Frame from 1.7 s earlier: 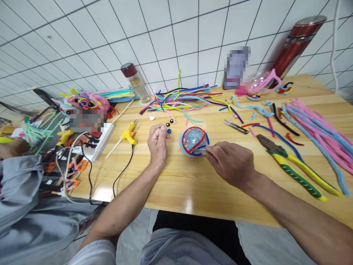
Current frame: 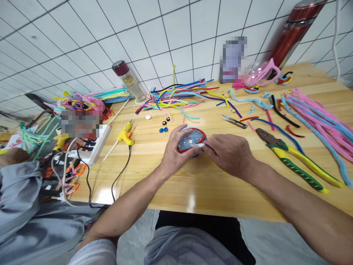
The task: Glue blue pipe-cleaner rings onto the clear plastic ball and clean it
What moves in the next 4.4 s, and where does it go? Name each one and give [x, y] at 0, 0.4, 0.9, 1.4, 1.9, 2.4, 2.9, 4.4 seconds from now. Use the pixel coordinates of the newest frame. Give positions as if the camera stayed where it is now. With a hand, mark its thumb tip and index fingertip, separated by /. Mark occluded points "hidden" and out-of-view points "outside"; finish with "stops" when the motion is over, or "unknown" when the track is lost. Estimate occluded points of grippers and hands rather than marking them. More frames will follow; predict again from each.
clear plastic ball with red and blue pipe cleaners: [191, 141] [191, 141] [192, 141] [191, 139] [189, 141] [188, 141] [188, 140] [152, 125]
metal tweezers: [202, 145] [201, 145] [201, 144] [197, 152] [206, 135] [201, 134] [190, 135] [182, 152]
left hand: [200, 150]/[193, 131] [200, 149]/[194, 131] [199, 147]/[192, 130] [192, 152]/[190, 150] [191, 143]/[181, 126] [191, 140]/[185, 132] [195, 147]/[189, 128] [160, 124]/[147, 114]
right hand: [204, 145]/[209, 147] [201, 146]/[209, 148] [203, 144]/[208, 147] [199, 152]/[203, 152] [211, 139]/[212, 139] [205, 141]/[210, 134] [204, 139]/[207, 134] [221, 210]/[225, 186]

